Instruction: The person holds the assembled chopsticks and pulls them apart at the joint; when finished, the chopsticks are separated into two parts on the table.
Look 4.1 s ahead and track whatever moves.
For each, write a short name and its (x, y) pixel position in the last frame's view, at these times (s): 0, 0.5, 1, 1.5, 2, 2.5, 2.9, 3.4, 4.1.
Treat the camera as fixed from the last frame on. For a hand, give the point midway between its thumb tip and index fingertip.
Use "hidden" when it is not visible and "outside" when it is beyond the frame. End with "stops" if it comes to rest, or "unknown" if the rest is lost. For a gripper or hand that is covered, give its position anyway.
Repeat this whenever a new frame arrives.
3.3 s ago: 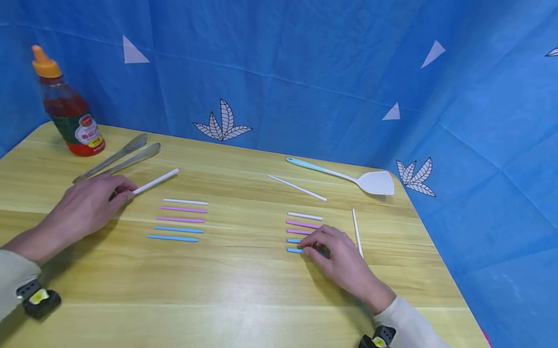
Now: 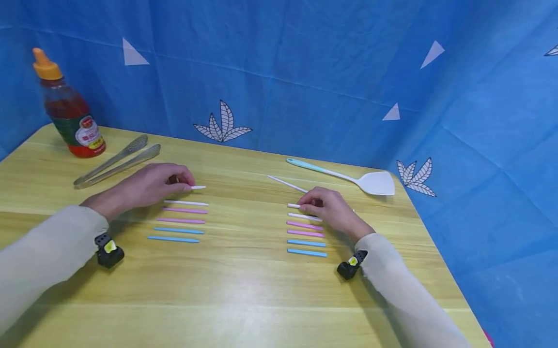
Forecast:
white chopstick tip half: (283, 182) (283, 182) (283, 182) (284, 183) (247, 188) (229, 215) (229, 228) (208, 212) (166, 247)
white chopstick handle half: (304, 190) (304, 190) (308, 191) (311, 192) (281, 194) (263, 217) (265, 230) (293, 219) (309, 252)
left hand: (196, 187) (199, 194) (200, 195) (200, 195) (210, 181) (240, 219) (243, 232) (216, 222) (174, 246)
right hand: (301, 207) (299, 208) (305, 195) (307, 190) (281, 195) (261, 220) (258, 231) (287, 223) (307, 254)

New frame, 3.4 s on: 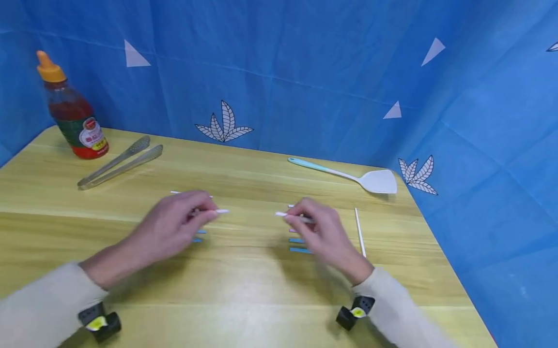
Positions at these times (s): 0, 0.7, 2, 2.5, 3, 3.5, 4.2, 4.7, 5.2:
white chopstick tip half: (210, 212) (169, 247) (176, 251) (176, 250) (175, 251) (186, 251) stops
white chopstick handle half: (295, 217) (312, 251) (303, 260) stops
white chopstick tip half: (358, 225) (358, 225) (358, 225) (363, 224) (358, 221) (334, 209) (238, 234) (232, 233) (216, 230)
white chopstick handle half: (364, 251) (364, 251) hidden (366, 258) (382, 247) (367, 227) (279, 237) (271, 237) (285, 230)
left hand: (218, 221) (178, 245) (187, 249) (187, 249) (187, 249) (191, 243) (246, 235) (246, 238) (224, 233)
right hand: (288, 222) (309, 252) (324, 240) (358, 240) (373, 235) (355, 221) (275, 237) (261, 237) (293, 229)

